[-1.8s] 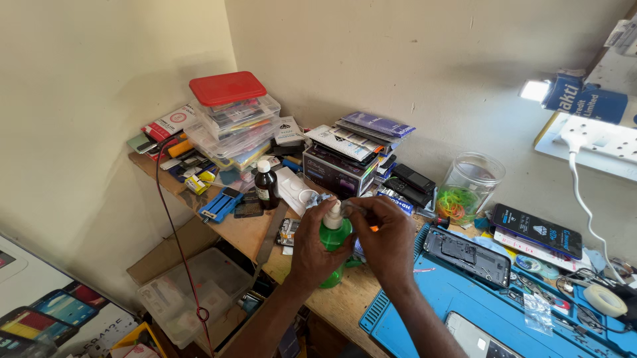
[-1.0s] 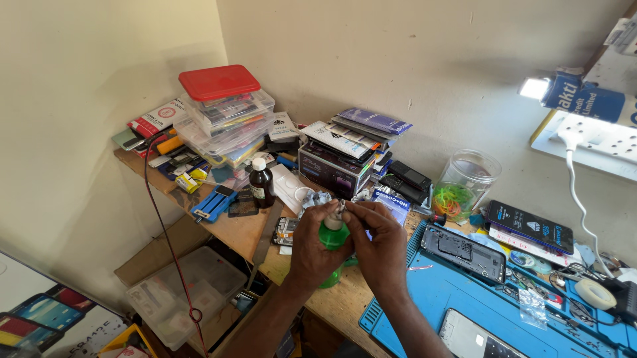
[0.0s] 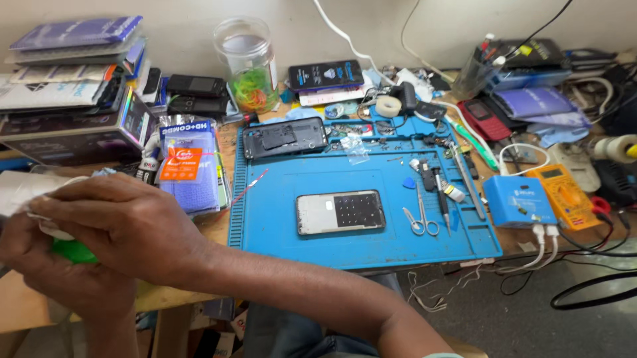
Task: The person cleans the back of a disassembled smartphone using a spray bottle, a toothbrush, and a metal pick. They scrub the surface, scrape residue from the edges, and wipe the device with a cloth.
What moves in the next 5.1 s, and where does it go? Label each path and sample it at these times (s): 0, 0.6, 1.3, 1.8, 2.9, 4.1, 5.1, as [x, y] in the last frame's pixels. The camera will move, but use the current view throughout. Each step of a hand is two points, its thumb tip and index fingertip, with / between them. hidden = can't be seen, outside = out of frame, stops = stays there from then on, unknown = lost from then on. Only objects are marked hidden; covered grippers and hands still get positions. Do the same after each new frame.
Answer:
green spray bottle: [72, 249] [115, 232] [178, 202] stops
small grey cloth: [36, 211] [97, 194] [271, 210] [406, 219] [396, 213] [388, 195] [389, 195]
silver and black phone frame: [340, 212] [340, 212] [340, 212] [367, 210] [361, 212] [364, 218] [361, 212]
left hand: [114, 223]/[45, 220] [146, 207]/[86, 201] [281, 252]/[265, 205] [373, 230]/[380, 205] stops
right hand: [65, 227]/[50, 216] [108, 207]/[103, 193] [292, 232]/[288, 214] [409, 221]/[409, 214] [397, 203]/[403, 207] [387, 188]/[386, 186] [393, 193]/[397, 195]

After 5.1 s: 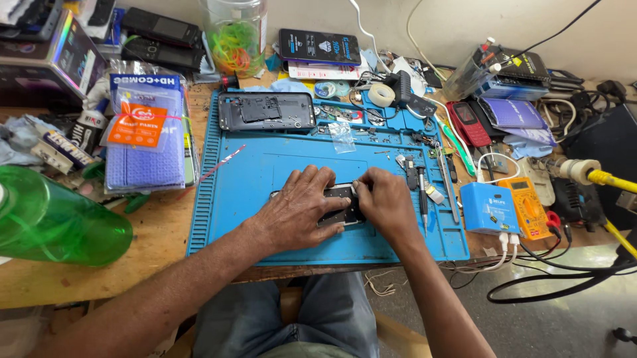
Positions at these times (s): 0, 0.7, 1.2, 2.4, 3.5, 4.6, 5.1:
small grey cloth: [355, 188] [364, 216] [362, 214] [364, 207] [369, 221] [417, 167] [417, 167]
silver and black phone frame: [324, 206] [325, 205] [324, 204] [323, 202] [324, 205] [321, 209] [318, 223]
left hand: [341, 233]/[347, 206] [341, 231]/[347, 202] [341, 230]/[346, 202] [340, 226]/[345, 199] [341, 227]/[347, 198] [342, 223]/[347, 190] [335, 152]/[336, 136]
right hand: [361, 187]/[364, 188] [368, 210]/[369, 211] [367, 206]/[368, 210] [366, 203]/[371, 206] [371, 209]/[375, 213] [460, 191]/[465, 155] [497, 219]/[501, 207]

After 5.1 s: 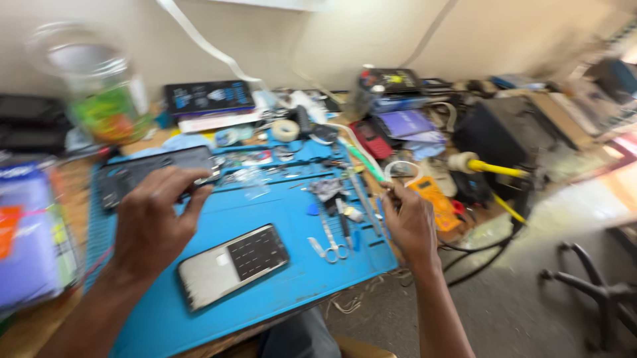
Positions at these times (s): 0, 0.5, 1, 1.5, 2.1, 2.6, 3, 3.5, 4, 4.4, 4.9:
silver and black phone frame: [234, 266] [234, 266] [234, 266] [230, 238] stops
long metal tweezers: [364, 201] [356, 198] [371, 219] [349, 242] [318, 247] [315, 251] [315, 251] [308, 253] [303, 254] [304, 256] [307, 257]
left hand: [213, 187]/[208, 172] [218, 202]/[214, 185] [241, 244]/[229, 212] [252, 260]/[250, 222] [253, 260]/[251, 225] [251, 259]/[250, 226] stops
right hand: [385, 195]/[386, 183] [357, 183]/[358, 180] [371, 186]/[363, 175] [308, 233]/[305, 222] [280, 234]/[278, 224] [277, 234]/[274, 224] [278, 235]/[276, 224] [273, 234]/[271, 222] [270, 233]/[268, 220] [273, 236]/[268, 221] [275, 238]/[269, 225]

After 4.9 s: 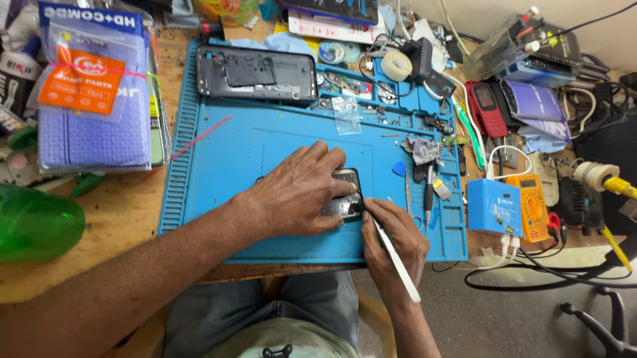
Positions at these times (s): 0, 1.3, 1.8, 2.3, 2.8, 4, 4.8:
silver and black phone frame: [318, 196] [319, 197] [312, 198] [307, 196] [310, 204] [316, 217] [318, 197]
long metal tweezers: [394, 255] [388, 262] [386, 261] [387, 259] [430, 255] [388, 193] [388, 193]
green and white toothbrush: [471, 134] [471, 134] [471, 134] [471, 134] [471, 134] [471, 134] [450, 166]
left hand: [335, 222]/[347, 192] [343, 200]/[349, 183] [337, 189]/[351, 185] [346, 194]/[349, 188] [293, 149]/[295, 145] [345, 222]/[351, 184] [330, 237]/[355, 190]
right hand: [368, 218]/[369, 201] [367, 225]/[367, 210] [365, 223]/[365, 208] [365, 224]/[367, 210] [400, 226]/[410, 209] [457, 198]/[463, 189] [465, 199]/[466, 173]

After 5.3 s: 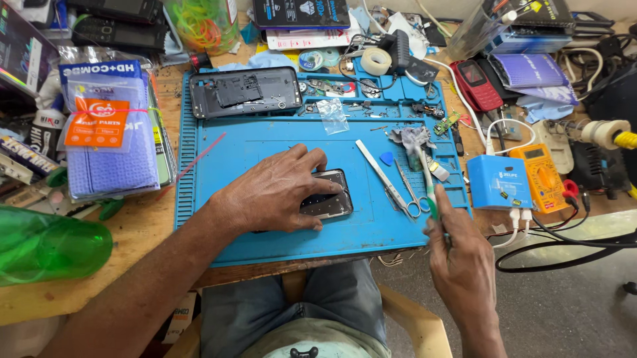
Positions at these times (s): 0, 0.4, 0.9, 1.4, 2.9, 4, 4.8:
green and white toothbrush: [432, 195] [386, 220] [370, 221] [370, 223] [368, 226] [411, 217] [390, 216]
left hand: [317, 232]/[341, 191] [317, 226]/[339, 194] [315, 225]/[333, 193] [318, 221]/[333, 190] [313, 218]/[324, 191] [314, 228]/[332, 191] [317, 218]/[332, 188]
right hand: [429, 226]/[430, 189] [404, 260]/[386, 210] [387, 260]/[366, 205] [388, 266]/[365, 205] [380, 265]/[364, 210] [415, 253]/[414, 215] [399, 242]/[380, 203]

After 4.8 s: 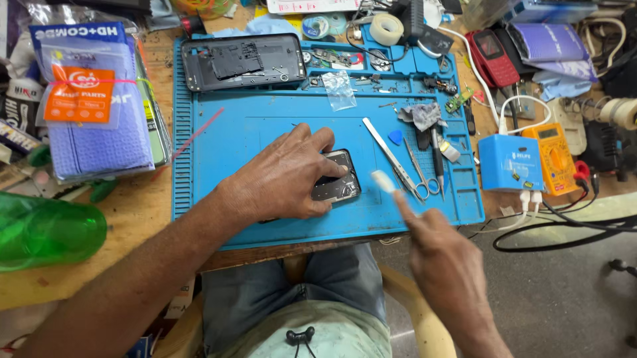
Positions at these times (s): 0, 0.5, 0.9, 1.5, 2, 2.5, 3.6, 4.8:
silver and black phone frame: [317, 182] [315, 176] [314, 182] [313, 168] [313, 180] [312, 176] [314, 182] [313, 184]
green and white toothbrush: [402, 202] [380, 195] [383, 214] [379, 192] [401, 197] [371, 171] [389, 216] [433, 196]
left hand: [326, 204]/[342, 172] [323, 203]/[340, 171] [321, 201]/[338, 170] [323, 201]/[342, 168] [322, 208]/[332, 174] [322, 205]/[328, 176] [324, 208]/[336, 170] [323, 208]/[341, 168]
right hand: [410, 230]/[393, 188] [403, 237]/[374, 194] [402, 242]/[374, 197] [403, 241]/[377, 199] [409, 230]/[397, 195] [392, 211]/[369, 171] [401, 232]/[378, 196] [435, 211]/[419, 176]

